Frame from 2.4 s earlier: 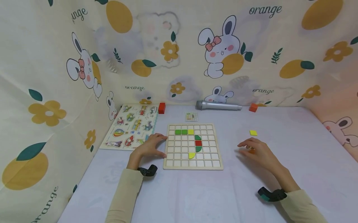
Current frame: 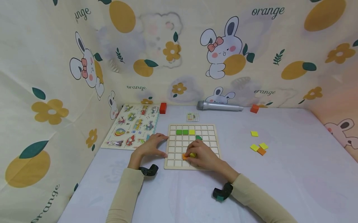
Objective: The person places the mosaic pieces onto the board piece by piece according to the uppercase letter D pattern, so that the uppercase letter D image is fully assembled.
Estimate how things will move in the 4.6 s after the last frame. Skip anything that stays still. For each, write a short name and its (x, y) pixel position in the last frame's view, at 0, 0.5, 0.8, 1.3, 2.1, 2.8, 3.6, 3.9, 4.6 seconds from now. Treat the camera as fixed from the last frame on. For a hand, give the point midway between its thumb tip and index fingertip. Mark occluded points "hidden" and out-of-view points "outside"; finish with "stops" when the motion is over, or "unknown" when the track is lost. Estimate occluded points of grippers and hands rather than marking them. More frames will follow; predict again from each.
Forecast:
orange square tile: (262, 151) (262, 151) (262, 151) (262, 151) (261, 151) (260, 150) (226, 150) (205, 153) (179, 156)
right hand: (189, 158) (190, 156) (197, 153) (221, 152) (258, 147) (263, 151) (228, 151) (207, 154) (182, 158)

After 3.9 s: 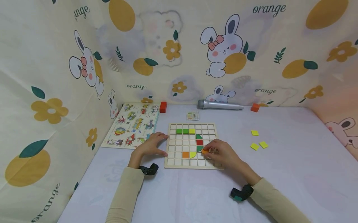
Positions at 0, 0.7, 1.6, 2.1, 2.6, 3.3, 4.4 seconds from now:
orange square tile: (205, 152) (179, 155) stops
right hand: (207, 153) (182, 157) (183, 152) (199, 141) (223, 134) (251, 130) (255, 134)

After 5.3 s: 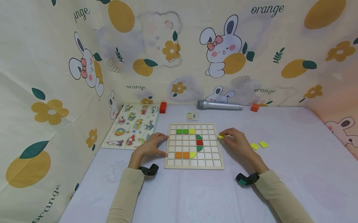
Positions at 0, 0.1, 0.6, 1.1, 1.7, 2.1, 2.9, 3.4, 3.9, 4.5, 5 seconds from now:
yellow square tile: (221, 136) (217, 138) (194, 144) (179, 148) stops
yellow square tile: (263, 144) (263, 144) (263, 144) (263, 144) (263, 144) (263, 144) (263, 144) (263, 144) (263, 144) (263, 144) (244, 138)
right hand: (225, 137) (220, 138) (198, 145) (182, 149) (182, 149) (191, 141) (231, 136) (249, 134) (261, 138) (263, 143) (247, 139)

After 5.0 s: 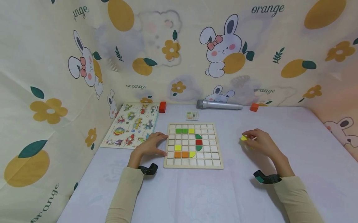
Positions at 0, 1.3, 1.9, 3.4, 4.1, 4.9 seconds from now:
yellow square tile: (244, 138) (178, 142) stops
right hand: (247, 138) (181, 144) (181, 142) (228, 138) (250, 139) (248, 144)

